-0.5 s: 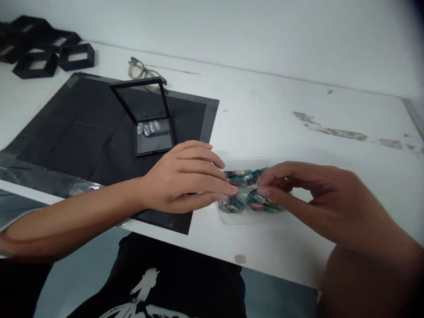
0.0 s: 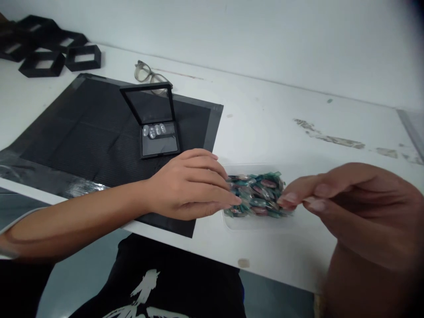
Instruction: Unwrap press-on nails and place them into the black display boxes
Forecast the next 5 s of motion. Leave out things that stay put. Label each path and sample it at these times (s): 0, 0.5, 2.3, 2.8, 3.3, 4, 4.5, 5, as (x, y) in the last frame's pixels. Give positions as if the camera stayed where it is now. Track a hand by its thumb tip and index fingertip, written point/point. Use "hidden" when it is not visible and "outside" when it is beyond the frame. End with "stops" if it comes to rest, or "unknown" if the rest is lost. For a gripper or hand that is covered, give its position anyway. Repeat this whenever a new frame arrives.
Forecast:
small silver-pink press-on nail: (305, 202) (292, 233) hidden hidden (165, 126) (168, 130) stops
left hand: (227, 206)/(238, 201) (224, 213)/(237, 209) (206, 269)/(205, 234) (189, 217)/(202, 211) outside (94, 63)/(110, 60) (75, 61)/(111, 74) (208, 220)/(213, 204)
right hand: (299, 196)/(315, 195) (292, 223)/(300, 234) unknown

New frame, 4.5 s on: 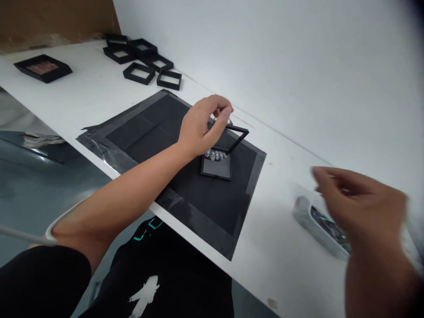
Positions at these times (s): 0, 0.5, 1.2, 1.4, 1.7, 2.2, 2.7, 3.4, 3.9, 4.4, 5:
clear plastic tub of press-on nails: (323, 227) (323, 227) (284, 229) (287, 231) (282, 231) stops
left hand: (230, 109)/(231, 116) (276, 250)/(275, 237) (267, 251)/(258, 228) (267, 244)/(269, 230) (274, 225)/(281, 225) (266, 225)/(274, 226) (261, 218)/(269, 223) (260, 229)/(259, 223) (267, 219)/(274, 216) (270, 212)/(280, 215) (272, 216)/(282, 217)

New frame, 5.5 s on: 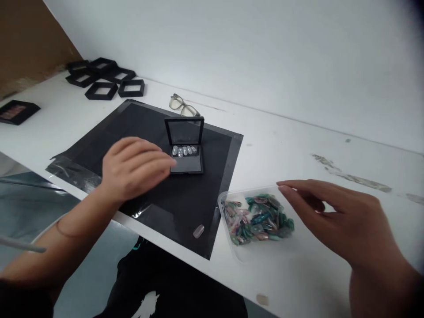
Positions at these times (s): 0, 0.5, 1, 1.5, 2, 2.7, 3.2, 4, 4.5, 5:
silver glitter press-on nail: (174, 163) (178, 168) (177, 167) (174, 165) (175, 168) (175, 175) (175, 176) (174, 164) (176, 163) (179, 165)
left hand: (172, 169)/(176, 166) (171, 169)/(178, 167) (173, 171)/(180, 165) (170, 162)/(167, 173) (173, 174)/(177, 166) (171, 176)/(179, 175) (171, 175)/(178, 174) (170, 168)/(174, 162) (174, 167)/(175, 156) (237, 260)/(241, 224)
right hand: (283, 190)/(280, 188) (282, 192)/(276, 192) (280, 193)/(274, 193) (277, 197)/(273, 197) (275, 197)/(271, 196) (271, 198)/(268, 196) (271, 199)/(269, 197) (272, 200)/(268, 195) (278, 196)/(274, 194) (263, 209)/(265, 210)

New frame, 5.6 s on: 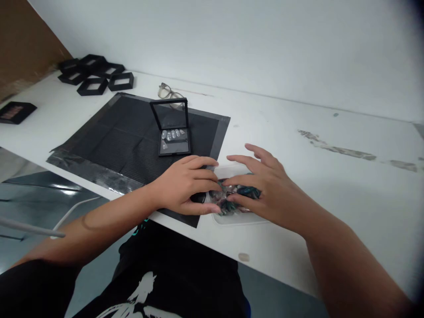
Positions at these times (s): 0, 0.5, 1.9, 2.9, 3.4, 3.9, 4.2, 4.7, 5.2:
clear plastic tub of press-on nails: (240, 196) (240, 196) (240, 196) (225, 201) stops
left hand: (219, 211)/(221, 191) (219, 206)/(217, 193) (212, 210)/(211, 201) (190, 194)/(205, 202) (197, 198)/(206, 198) (203, 192)/(212, 185) (200, 186)/(215, 181) (191, 175)/(213, 155) (197, 177)/(201, 173)
right hand: (230, 192)/(224, 190) (225, 193)/(219, 193) (229, 190)/(227, 195) (225, 198)/(219, 203) (235, 189)/(227, 192) (211, 208)/(211, 211) (221, 201)/(214, 208) (262, 211)/(256, 219) (255, 200)/(239, 183)

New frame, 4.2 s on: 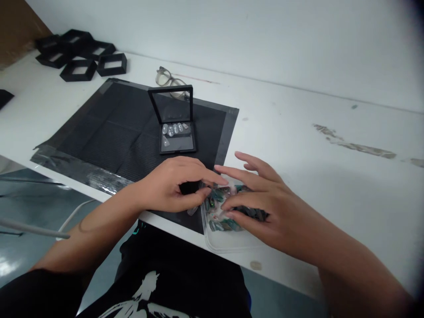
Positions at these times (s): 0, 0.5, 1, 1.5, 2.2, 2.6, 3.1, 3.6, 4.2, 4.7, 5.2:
silver glitter press-on nail: hidden hidden (269, 195) (237, 213) (200, 184) (174, 141) hidden hidden hidden hidden hidden
left hand: (210, 192)/(228, 187) (200, 180)/(228, 158) (208, 183)/(212, 178) (226, 218)/(224, 193) (192, 189)/(196, 181) (172, 141)/(173, 142) (183, 153)/(180, 146) (177, 153)/(176, 144) (175, 152)/(183, 129) (169, 152)/(179, 149) (166, 146)/(174, 145)
right hand: (232, 207)/(224, 214) (308, 243)/(305, 259) (281, 214)/(282, 209) (256, 220)/(242, 222) (241, 203)/(237, 192) (259, 185)/(251, 180) (256, 185)/(247, 179) (260, 185)/(249, 178) (251, 185)/(242, 179) (252, 187)/(241, 181) (255, 185)/(248, 179)

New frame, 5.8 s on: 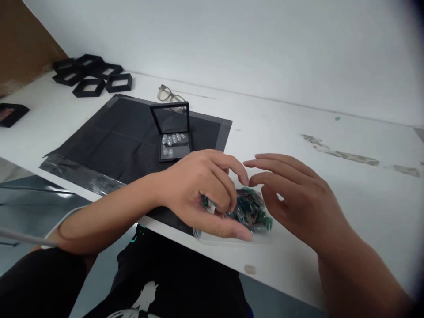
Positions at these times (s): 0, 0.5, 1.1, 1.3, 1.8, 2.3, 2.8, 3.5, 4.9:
silvery press-on nail in clear wrap: hidden hidden hidden hidden (251, 197) (258, 199) (252, 205) (254, 208) (257, 228)
left hand: (250, 236)/(213, 223) (230, 226)/(215, 216) (216, 213)/(206, 214) (216, 212)/(205, 213) (230, 213)/(219, 212) (245, 210)/(240, 200) (252, 212)/(242, 196) (244, 211)/(253, 211) (250, 225)/(254, 221)
right hand: (270, 183)/(253, 187) (267, 185)/(251, 188) (244, 207)/(244, 210) (244, 204)/(245, 208) (262, 191)/(252, 202) (263, 193)/(281, 161) (257, 198)/(250, 178) (254, 201)/(252, 175) unknown

